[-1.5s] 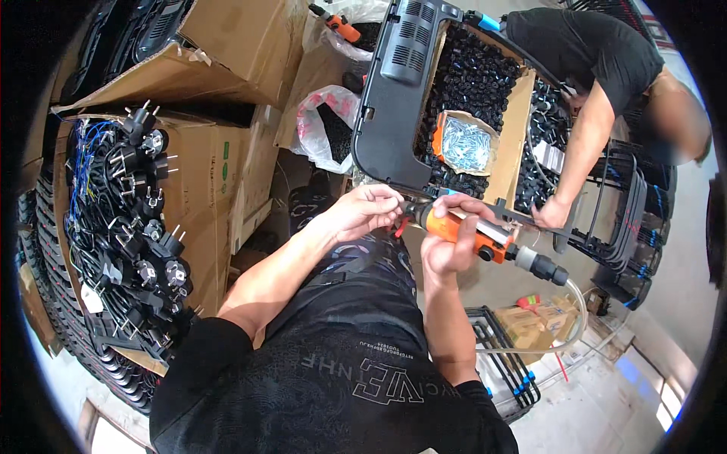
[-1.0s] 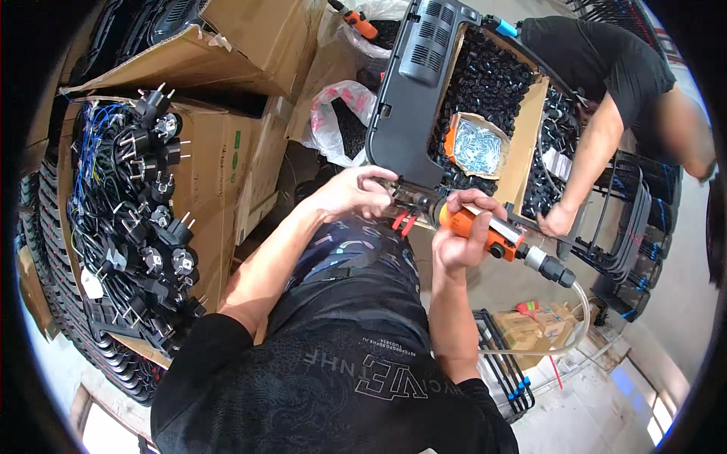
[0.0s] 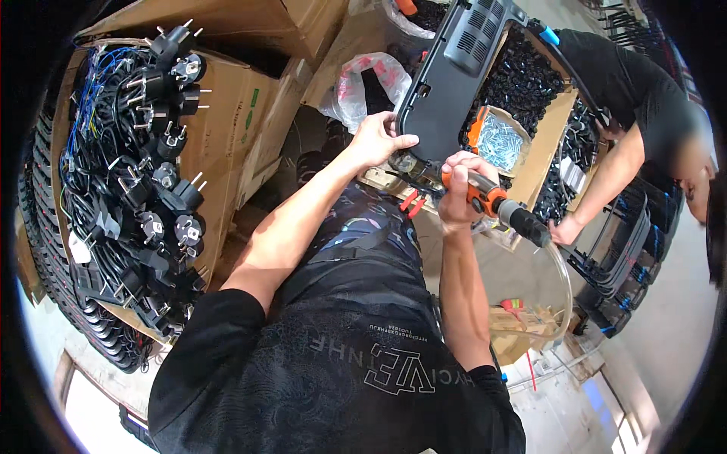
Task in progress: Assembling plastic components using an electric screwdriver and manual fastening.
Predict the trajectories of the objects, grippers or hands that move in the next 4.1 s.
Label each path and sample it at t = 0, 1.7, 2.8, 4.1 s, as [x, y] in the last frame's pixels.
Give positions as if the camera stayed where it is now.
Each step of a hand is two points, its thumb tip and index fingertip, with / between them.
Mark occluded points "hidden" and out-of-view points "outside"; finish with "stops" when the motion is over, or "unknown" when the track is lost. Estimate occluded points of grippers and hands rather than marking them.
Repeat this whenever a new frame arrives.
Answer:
orange powered screwdriver: [483, 195] [461, 225] [469, 238] [469, 238]
left hand: [416, 142]/[408, 128] [386, 122]/[370, 112] [481, 143]/[485, 132] [503, 145]/[497, 138]
right hand: [458, 167]/[467, 164] [461, 220]/[460, 220] [431, 241]/[433, 240] [510, 235]/[512, 232]

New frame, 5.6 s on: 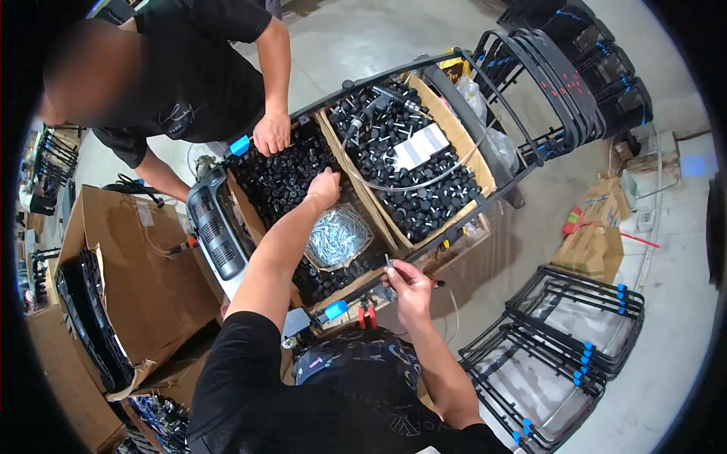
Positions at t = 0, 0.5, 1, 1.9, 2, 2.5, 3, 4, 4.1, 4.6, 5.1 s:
silver screw: [387, 262] [348, 248] [265, 275] [302, 285] [313, 290] [318, 296] [298, 300] [251, 336] [250, 332] [251, 334] [255, 339]
small black plastic clip: hidden [315, 222] [251, 271] [204, 227] [202, 225] hidden hidden hidden hidden hidden hidden
small black plastic clip: hidden hidden hidden hidden hidden hidden hidden [240, 328] [242, 326] [243, 330] [252, 337]
left hand: [341, 193]/[338, 184] [311, 220]/[318, 218] [247, 274]/[251, 264] [202, 225]/[197, 225] [202, 225]/[197, 225] [209, 226]/[202, 222] [212, 255]/[214, 248] [230, 326]/[236, 314] [230, 326]/[238, 315] [231, 329]/[236, 320] [247, 340]/[250, 333]
right hand: [391, 273]/[392, 264] [352, 255]/[351, 247] [272, 278]/[272, 273] [303, 290]/[306, 284] [313, 297]/[315, 291] [317, 305]/[319, 299] [298, 308]/[298, 304] [256, 335]/[257, 334] [257, 333]/[257, 332] [258, 335]/[259, 333] [257, 344]/[262, 340]

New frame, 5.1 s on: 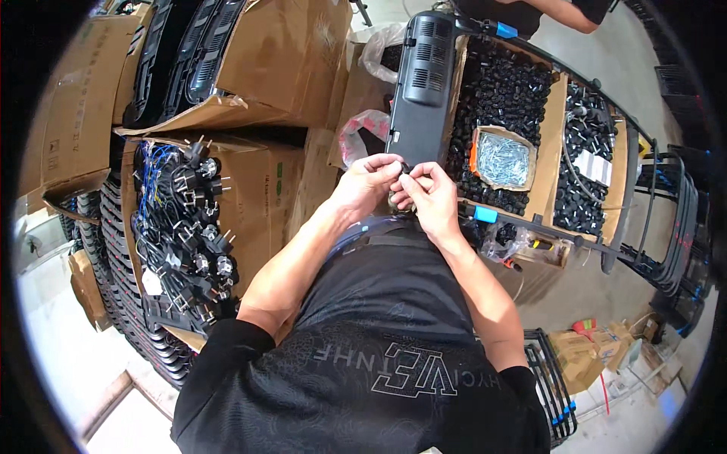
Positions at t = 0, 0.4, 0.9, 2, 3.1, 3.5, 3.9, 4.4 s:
orange powered screwdriver: [510, 263] [510, 263] [510, 263] [510, 263] [550, 297] [489, 209] [414, 158] [412, 117]
left hand: [395, 164]/[401, 160] [396, 137]/[385, 131] [400, 138]/[393, 127] [343, 107]/[345, 111] [365, 124]/[372, 118] [395, 160]/[402, 155] [379, 147]/[384, 143] [363, 149]/[379, 150]
right hand: [406, 177]/[410, 177] [424, 184]/[426, 185] [429, 185]/[429, 185] [463, 280]/[463, 279] [567, 297]/[563, 289] [504, 186]/[503, 176] [447, 137]/[437, 128] [413, 100]/[417, 97]

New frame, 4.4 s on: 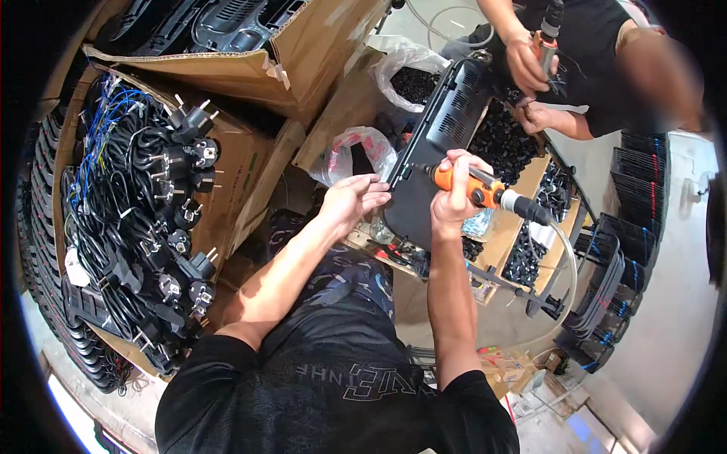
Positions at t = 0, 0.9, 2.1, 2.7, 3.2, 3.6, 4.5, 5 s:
orange powered screwdriver: [475, 187] [465, 164] [463, 328] [436, 294] [441, 283] [439, 291] stops
black tubular metal frame with blue clips: hidden hidden hidden hidden hidden [362, 436] [420, 446] [435, 408]
left hand: [367, 173]/[380, 178] [379, 181]/[388, 184] [360, 99]/[360, 105] [257, 217]/[256, 221] [264, 262]/[266, 262] [332, 243]/[330, 249] [437, 445]/[433, 435] [415, 408]/[412, 401]
right hand: [464, 161]/[467, 159] [435, 142]/[443, 141] [461, 315]/[463, 313] [429, 288]/[432, 288] [419, 288]/[424, 287] [367, 407]/[368, 406] [380, 435]/[385, 433] [380, 409]/[391, 410]

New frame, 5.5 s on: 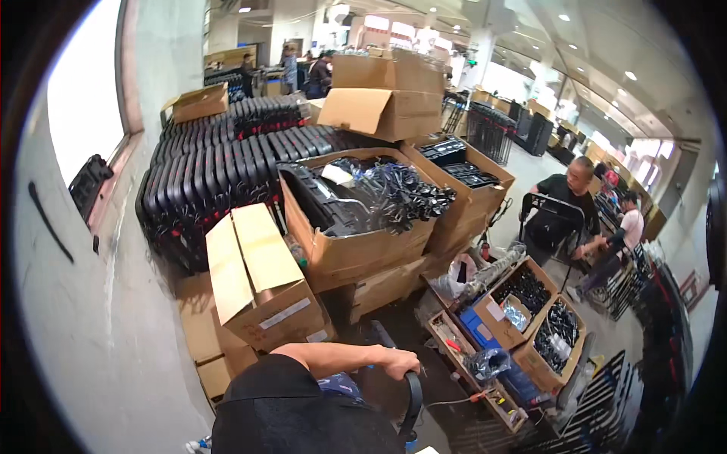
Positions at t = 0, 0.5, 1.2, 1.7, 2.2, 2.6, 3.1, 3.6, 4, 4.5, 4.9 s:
black tubular metal frame with blue clips: [412, 395] [519, 337] [567, 295] [544, 310] [541, 311] [541, 302] [528, 282] stops
left hand: [403, 380]/[407, 376] [505, 273]/[509, 272] [507, 215]/[508, 217] [481, 263]/[469, 261] [465, 273]/[458, 273] [402, 320]/[396, 322] [404, 327]/[399, 329] [371, 329]/[364, 332] [368, 327]/[362, 330] [371, 331]/[367, 334] [378, 329]/[373, 331]
right hand: outside [516, 434]/[519, 434] [576, 303]/[576, 302] [526, 333]/[531, 329] [518, 335]/[525, 335] [510, 330]/[515, 330] [562, 213]/[563, 204] [530, 199]/[531, 197] [522, 174]/[523, 179] [503, 199]/[506, 191] [493, 214]/[497, 204]

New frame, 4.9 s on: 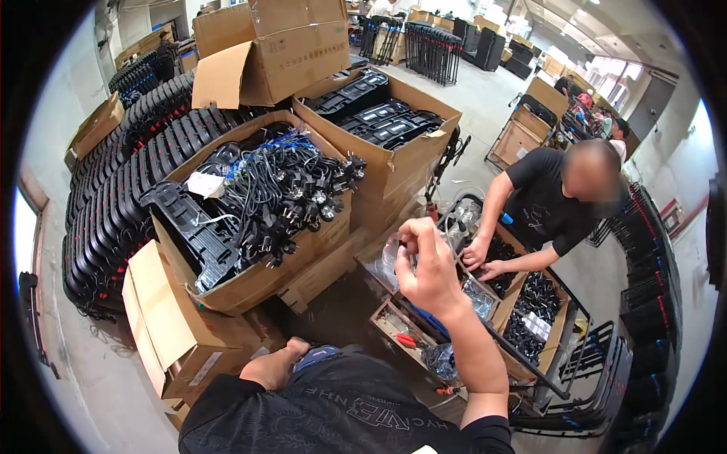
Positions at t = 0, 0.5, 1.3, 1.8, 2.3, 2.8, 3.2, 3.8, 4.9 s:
bundled black power cord with plug: hidden hidden hidden hidden hidden hidden [264, 192] [244, 125] [419, 345]
left hand: [312, 347]/[308, 349] [306, 352]/[306, 349] [302, 343]/[301, 343] [291, 338]/[290, 338] [310, 325]/[310, 322] [269, 199]/[276, 200] [259, 180]/[249, 186] [255, 138]/[263, 128] [379, 344]/[357, 349]
right hand: [406, 250]/[410, 236] [395, 344]/[397, 335] [386, 356]/[395, 357] [388, 361]/[393, 369] [389, 373]/[396, 381] [397, 373]/[398, 381] [393, 337]/[395, 341] [399, 335]/[399, 333] [503, 314]/[497, 324]

